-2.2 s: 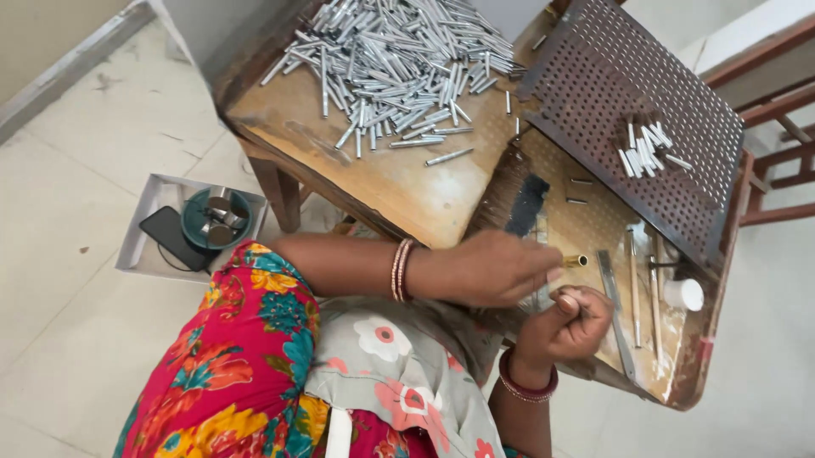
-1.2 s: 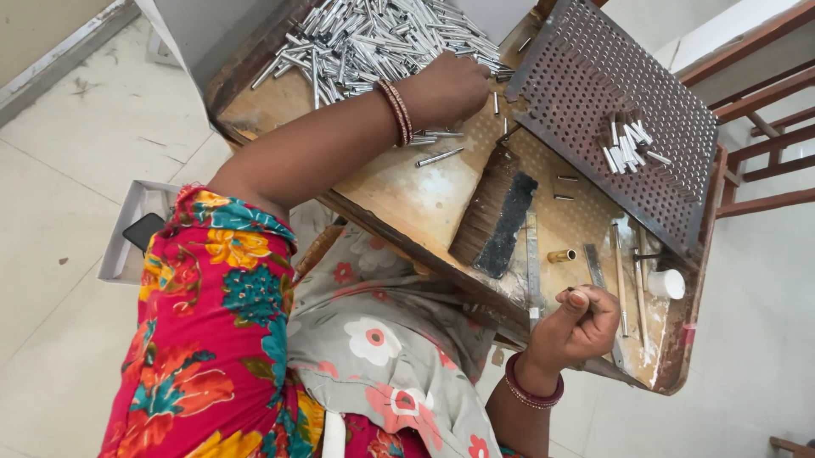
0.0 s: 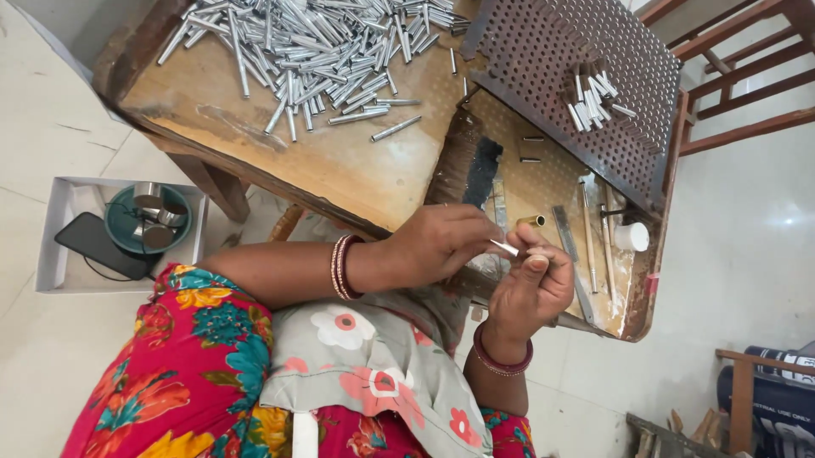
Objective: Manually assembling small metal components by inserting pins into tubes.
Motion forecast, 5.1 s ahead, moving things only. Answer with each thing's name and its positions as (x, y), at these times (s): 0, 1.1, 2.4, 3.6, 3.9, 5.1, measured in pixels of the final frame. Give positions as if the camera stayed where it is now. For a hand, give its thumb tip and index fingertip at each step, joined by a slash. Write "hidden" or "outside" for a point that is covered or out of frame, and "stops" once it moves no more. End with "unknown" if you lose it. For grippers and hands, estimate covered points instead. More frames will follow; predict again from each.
thin wooden rod: (588, 235) (588, 235) (587, 228) (568, 230) stops
silver metal tube: (504, 247) (499, 253) (472, 194) (500, 246) (498, 264) (492, 265)
tuft of brown bristles: (522, 254) (519, 263) hidden hidden (498, 249) hidden
left hand: (489, 256)/(497, 241) (485, 252)/(490, 242) (475, 211)/(474, 208) (497, 253)/(490, 248) (495, 257)/(499, 248) (492, 240)/(488, 248)
right hand: (541, 260)/(537, 250) (489, 289)/(533, 235) (592, 244)/(601, 243) (500, 272)/(517, 254) (497, 279)/(501, 264) (493, 282)/(495, 272)

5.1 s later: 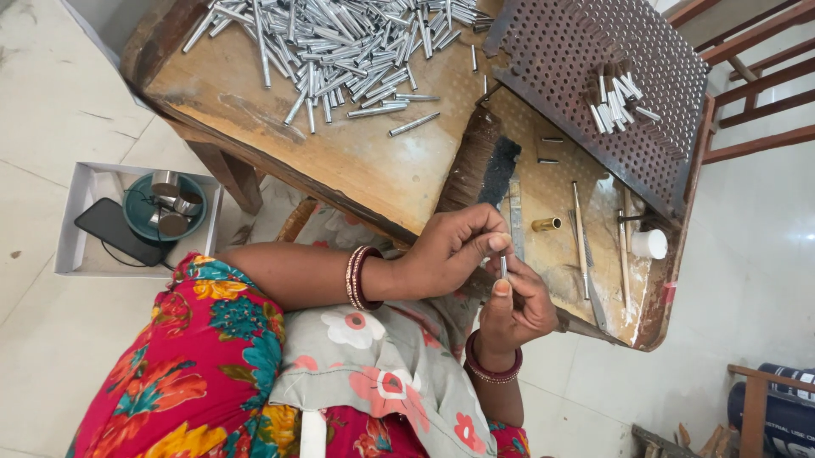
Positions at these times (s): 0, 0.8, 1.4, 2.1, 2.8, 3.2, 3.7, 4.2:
silver metal tube: (503, 266) (509, 273) (506, 275) (522, 323) (623, 177) hidden hidden hidden
tuft of brown bristles: hidden (529, 247) (509, 253) (521, 308) (619, 158) hidden hidden hidden
left hand: (505, 241)/(500, 248) (512, 263)/(519, 268) (517, 266)/(503, 275) (464, 346)/(462, 325) (490, 261)/(484, 243) (454, 240)/(485, 169) (469, 201)/(449, 135) (451, 232)/(451, 214)
right hand: (503, 283)/(505, 273) (501, 289)/(515, 287) (502, 287)/(528, 291) (528, 337)/(528, 329) (629, 193)/(631, 182) (528, 225)/(538, 216) (468, 242)/(481, 237) (459, 222)/(467, 223)

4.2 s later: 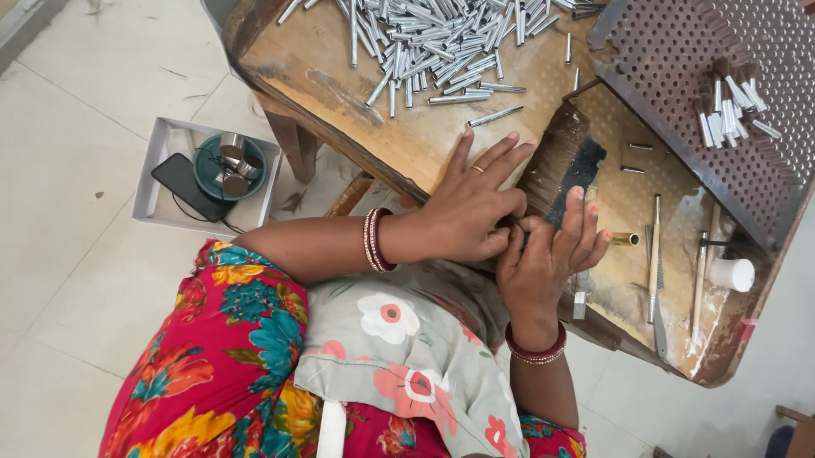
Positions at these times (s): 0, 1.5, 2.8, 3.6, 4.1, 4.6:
tuft of brown bristles: (514, 223) hidden hidden hidden hidden (636, 235)
left hand: (506, 232)/(509, 214) (632, 246)/(700, 182) (589, 198)/(572, 188) (547, 171)/(543, 158) (545, 178)/(540, 166) (554, 190)/(552, 172)
right hand: (515, 223)/(524, 225) (658, 236)/(651, 240) (593, 236)/(611, 236) (599, 233)/(621, 240) (599, 234)/(615, 238) (644, 230)/(637, 234)

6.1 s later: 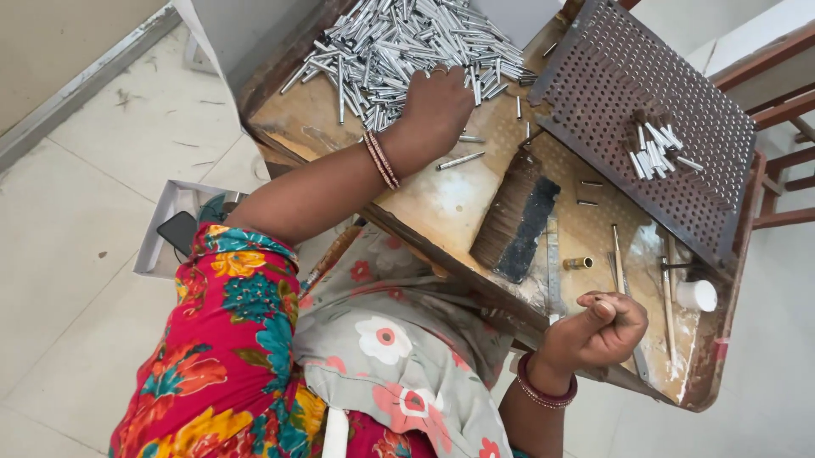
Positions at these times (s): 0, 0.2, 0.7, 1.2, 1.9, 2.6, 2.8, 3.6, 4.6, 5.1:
thin wooden rod: (620, 274) (620, 274) (620, 274) (620, 274) (620, 274) (620, 274) (620, 274) (567, 292) (638, 294) (638, 294)
silver metal tube: hidden hidden (528, 200) (555, 299) (541, 291) (549, 303) (550, 308) (526, 220) (548, 315) (535, 313)
tuft of brown bristles: (596, 299) (595, 300) (580, 303) (565, 306) (563, 307) hidden hidden hidden (545, 299) (529, 300)
left hand: (452, 118)/(454, 109) (451, 118)/(454, 110) (518, 202)/(525, 188) (538, 298)/(551, 284) (535, 295)/(545, 286) (535, 301)/(547, 294) (536, 307)/(545, 298) (524, 236)/(527, 233) (538, 314)/(552, 304) (534, 294)/(534, 290)
right hand: (608, 308)/(607, 305) (607, 309)/(605, 305) (588, 306)/(587, 299) (580, 314)/(577, 305) (535, 333)/(584, 281) (539, 365)/(593, 299) (549, 333)/(572, 294) (571, 318)/(585, 319) (537, 324)/(546, 303) (529, 326)/(539, 315)

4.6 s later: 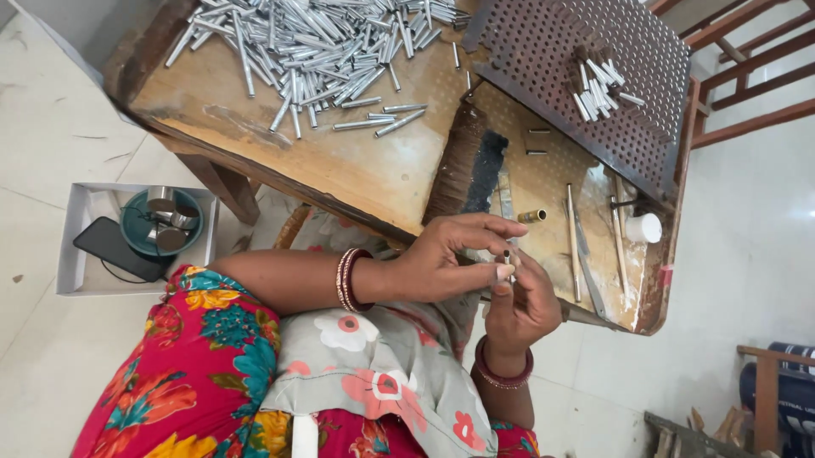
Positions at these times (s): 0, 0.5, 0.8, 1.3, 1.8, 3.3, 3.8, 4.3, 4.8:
small brass cylinder: (531, 216) (531, 216) (531, 216) (531, 216) (531, 216) (531, 216) (542, 216) (552, 216) (561, 216)
silver metal tube: (511, 271) (498, 268) (487, 274) (519, 229) stops
tuft of brown bristles: (507, 256) (491, 259) (482, 261) (499, 208) (502, 247) hidden hidden hidden hidden
left hand: (501, 272)/(513, 260) (494, 253)/(495, 248) (491, 234)/(487, 241) (485, 211)/(494, 217) (489, 221)/(495, 221) (498, 254)/(489, 253) (548, 223)/(588, 166) (541, 221)/(593, 162) (531, 199)/(521, 184)
right hand: (501, 281)/(508, 259) (495, 285)/(503, 272) (485, 288)/(493, 277) (526, 243)/(567, 227) (507, 255)/(515, 249) (507, 260)/(510, 255) (568, 215)/(566, 215) (530, 236)/(569, 200) (529, 213)/(541, 206)

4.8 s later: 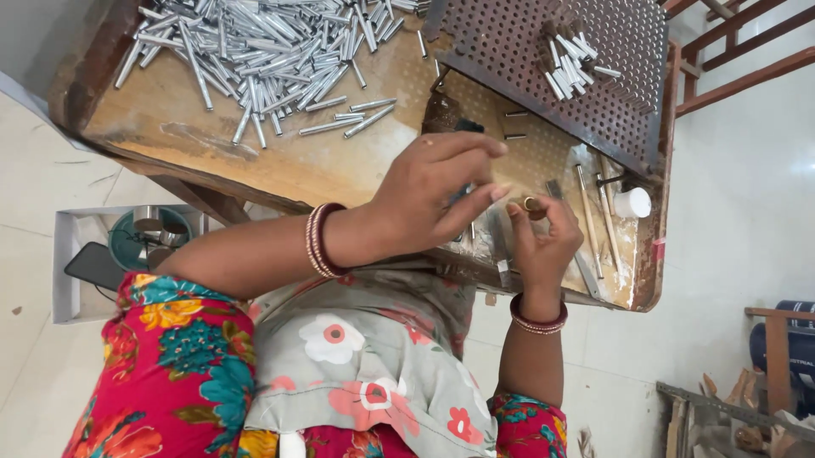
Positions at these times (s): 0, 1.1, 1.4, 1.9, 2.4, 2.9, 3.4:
small brass cylinder: (532, 206) (519, 204) (520, 207) stops
tuft of brown bristles: hidden hidden hidden (535, 226) (504, 242) hidden hidden
left hand: (497, 192)/(484, 177) (429, 169)/(421, 156) (428, 173)/(422, 160) (480, 217)/(483, 188) (498, 234)/(489, 237) (490, 242)/(483, 245) (382, 62)/(382, 56)
right hand: (506, 202)/(518, 194) (527, 195)/(539, 190) (529, 195)/(532, 195) (560, 232)/(551, 233) (525, 247)/(518, 239) (498, 240)/(504, 241) (543, 239)/(544, 234)

